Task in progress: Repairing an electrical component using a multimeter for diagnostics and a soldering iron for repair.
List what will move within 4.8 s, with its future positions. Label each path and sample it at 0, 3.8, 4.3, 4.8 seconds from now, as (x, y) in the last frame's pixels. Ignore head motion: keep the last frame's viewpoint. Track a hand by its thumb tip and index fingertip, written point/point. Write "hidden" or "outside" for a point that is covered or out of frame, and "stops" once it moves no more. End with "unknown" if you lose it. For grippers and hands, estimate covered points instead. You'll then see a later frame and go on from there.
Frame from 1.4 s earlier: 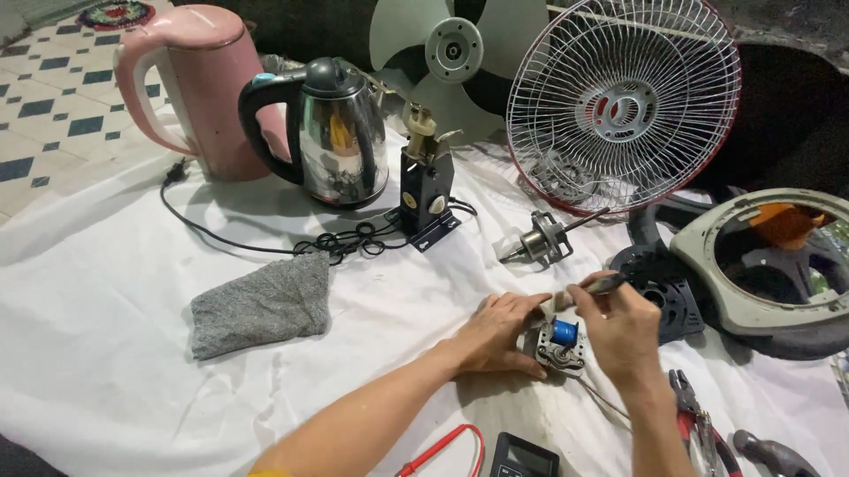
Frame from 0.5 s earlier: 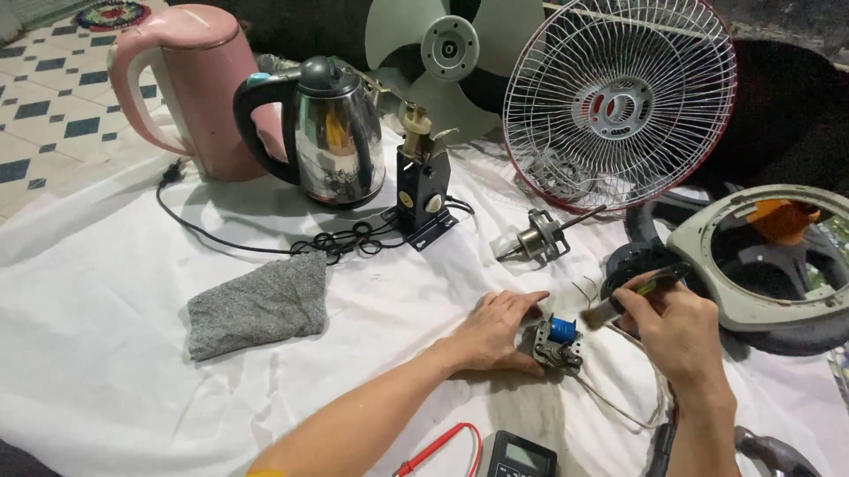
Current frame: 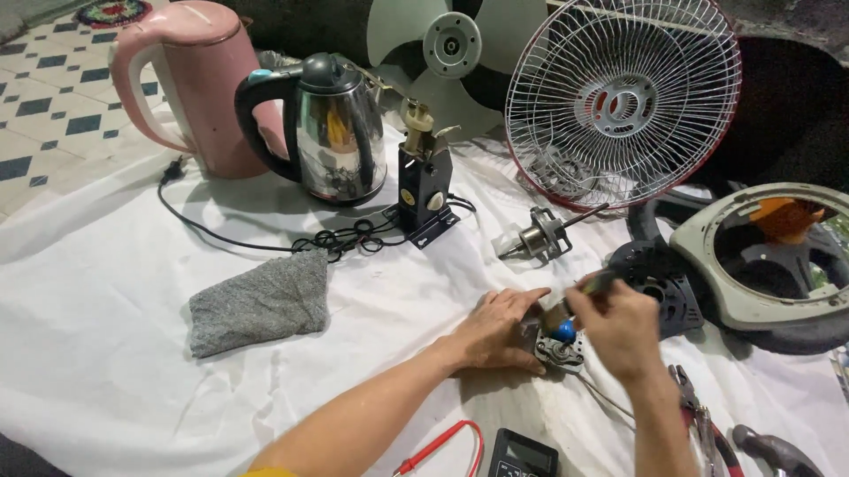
small paintbrush with dark handle: (578, 298) (627, 304) (634, 298) (629, 295)
right hand: (569, 292)/(574, 296) (621, 298)/(622, 302) (624, 296)/(623, 306) (614, 297)/(624, 305)

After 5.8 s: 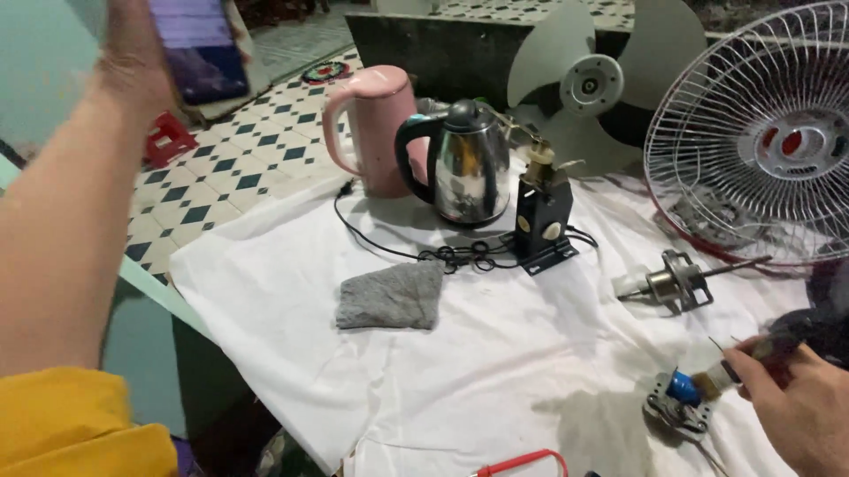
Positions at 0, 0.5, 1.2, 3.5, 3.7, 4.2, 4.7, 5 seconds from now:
small paintbrush with dark handle: (746, 360) (734, 361) (743, 375) (706, 354) (706, 354) (738, 378) (740, 353) (679, 319)
smartphone: (196, 33) (217, 59) hidden hidden hidden hidden hidden hidden
left hand: outside (162, 4)/(255, 19) unknown
right hand: (734, 352)/(737, 350) (720, 352)/(723, 360) (734, 369)/(736, 370) (684, 347)/(697, 358) (684, 345)/(695, 355) (738, 368)/(736, 372) (731, 341)/(729, 345) (660, 312)/(674, 323)

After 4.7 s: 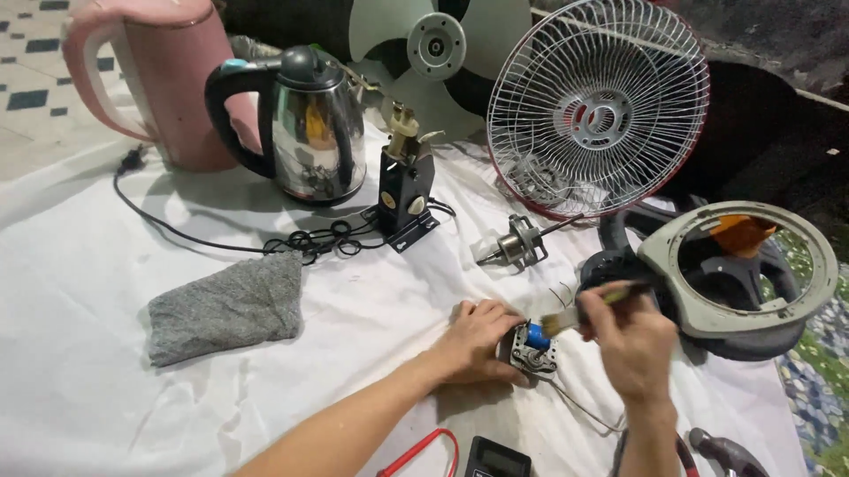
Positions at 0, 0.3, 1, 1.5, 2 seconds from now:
small paintbrush with dark handle: (592, 306) (547, 284) (577, 313) (589, 306) (572, 312)
right hand: (586, 298)/(583, 301) (531, 280)/(542, 288) (566, 319)/(563, 313) (585, 296)/(584, 299) (568, 305)/(573, 314)

